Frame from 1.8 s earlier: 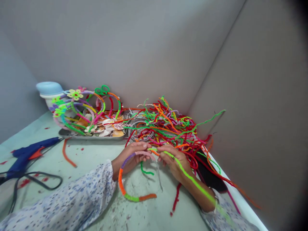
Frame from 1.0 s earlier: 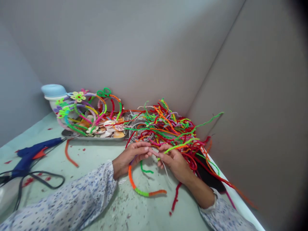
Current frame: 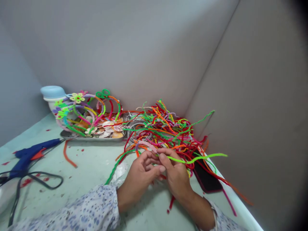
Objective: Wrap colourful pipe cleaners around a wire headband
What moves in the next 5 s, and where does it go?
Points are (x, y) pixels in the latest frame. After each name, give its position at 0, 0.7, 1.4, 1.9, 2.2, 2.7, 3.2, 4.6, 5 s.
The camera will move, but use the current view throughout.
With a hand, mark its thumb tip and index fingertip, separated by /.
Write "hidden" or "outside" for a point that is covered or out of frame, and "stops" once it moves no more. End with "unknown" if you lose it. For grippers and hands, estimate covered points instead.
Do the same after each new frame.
wire headband with multicoloured wrapping: (142, 144) (160, 133) (160, 138) (164, 140) (162, 141) (162, 141) (163, 141) (157, 157) (157, 158)
lime green pipe cleaner: (192, 161) (188, 156) (185, 167) (188, 169) (188, 168) (187, 172) (185, 177) (183, 179) (183, 181)
left hand: (165, 167)/(160, 161) (155, 153)/(154, 153) (155, 154)/(158, 152) (156, 155)/(159, 153) (157, 156)/(159, 153) (156, 155)/(159, 149) (156, 154)/(159, 145) (156, 152)/(158, 147) (158, 155)/(162, 151)
right hand: (161, 154)/(157, 152) (166, 149)/(165, 147) (163, 154)/(165, 154) (164, 154)/(166, 153) (163, 153)/(165, 152) (163, 154)/(164, 154) (161, 157)/(162, 154) (162, 155)/(158, 151) (162, 156)/(159, 152)

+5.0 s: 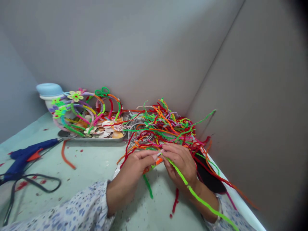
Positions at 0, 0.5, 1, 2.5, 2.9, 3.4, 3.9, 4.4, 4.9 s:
wire headband with multicoloured wrapping: (159, 160) (163, 169) (164, 170) (167, 176) (165, 180) (165, 180) (166, 179) (166, 176) (163, 170)
lime green pipe cleaner: (188, 186) (188, 188) (190, 187) (198, 174) (192, 193) (193, 194) (194, 191) (198, 187) (193, 194)
left hand: (161, 158)/(165, 153) (161, 158)/(163, 152) (159, 157)/(162, 152) (159, 154)/(164, 155) (159, 159)/(160, 171) (158, 162)/(158, 173) (157, 163)/(158, 170) (157, 160)/(160, 167) (156, 162)/(158, 168)
right hand: (165, 158)/(161, 154) (165, 159)/(162, 156) (165, 159)/(163, 156) (167, 157)/(165, 155) (165, 166)/(163, 162) (164, 166)/(162, 163) (166, 165)/(163, 163) (168, 164)/(165, 159) (165, 165)/(164, 160)

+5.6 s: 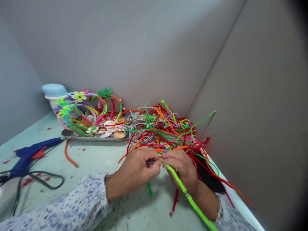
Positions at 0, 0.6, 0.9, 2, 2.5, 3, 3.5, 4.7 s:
wire headband with multicoloured wrapping: (164, 151) (159, 154) (158, 153) (162, 158) (165, 156) (162, 160) stops
lime green pipe cleaner: (186, 194) (200, 125) (177, 123) (157, 124) (157, 118) (152, 124) (155, 124) (150, 125)
left hand: (157, 163)/(157, 170) (157, 161)/(156, 168) (157, 163)/(157, 169) (158, 156)/(160, 161) (158, 158)/(156, 164) (158, 158)/(157, 161) (157, 158)/(156, 158) (156, 158)/(161, 155)
right hand: (167, 165)/(163, 163) (161, 157)/(162, 161) (161, 157)/(163, 161) (164, 154)/(163, 153) (163, 159)/(161, 155) (164, 159)/(159, 155) (165, 159)/(162, 154) (165, 159)/(162, 155)

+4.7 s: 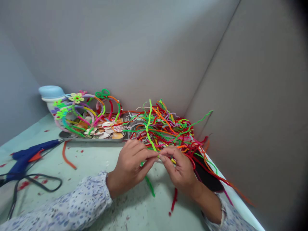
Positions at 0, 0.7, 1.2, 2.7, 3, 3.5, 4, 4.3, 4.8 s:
wire headband with multicoloured wrapping: (160, 160) (164, 146) (158, 147) (177, 146) (176, 149) (172, 160) (171, 163) (174, 163) (171, 169)
lime green pipe cleaner: (148, 125) (149, 131) (143, 134) (172, 128) (176, 137) (165, 150) (158, 161) (164, 161) (155, 174)
left hand: (154, 159)/(159, 155) (156, 159)/(158, 156) (152, 157)/(155, 157) (156, 155)/(154, 156) (154, 154)/(154, 157) (150, 155)/(151, 158) (149, 156)/(148, 159) (150, 157)/(149, 163) (149, 157)/(148, 162)
right hand: (163, 158)/(160, 155) (164, 159)/(160, 157) (163, 150)/(158, 160) (156, 154)/(156, 153) (154, 154)/(154, 154) (153, 157)/(152, 159) (154, 160)/(152, 160) (155, 159)/(152, 160) (154, 162)/(152, 160)

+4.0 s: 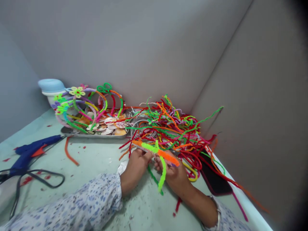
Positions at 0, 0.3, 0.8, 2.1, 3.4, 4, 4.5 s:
wire headband with multicoloured wrapping: (177, 162) (180, 163) (177, 169) (175, 182) (174, 185) (190, 166) (188, 161)
lime green pipe cleaner: (163, 160) (169, 160) (160, 174) (146, 174) (143, 168) (170, 153) (167, 151)
left hand: (153, 154)/(153, 158) (155, 156)/(154, 162) (153, 156)/(153, 161) (154, 154)/(151, 166) (154, 154)/(151, 166) (155, 155)/(163, 155) (157, 154)/(163, 162)

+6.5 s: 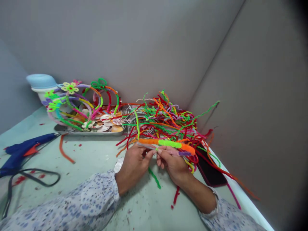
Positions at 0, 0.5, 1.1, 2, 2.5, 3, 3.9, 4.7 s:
wire headband with multicoloured wrapping: (188, 153) (188, 158) (187, 161) (184, 167) (182, 173) (180, 169) (198, 147) (188, 149)
lime green pipe cleaner: (138, 128) (137, 131) (138, 132) (139, 135) (140, 135) (139, 134) (146, 141) (130, 149)
left hand: (154, 151)/(157, 154) (153, 151)/(153, 161) (153, 153)/(154, 160) (155, 151)/(156, 157) (155, 152)/(153, 159) (154, 152)/(151, 160) (161, 163)/(165, 163) (154, 152)/(161, 147)

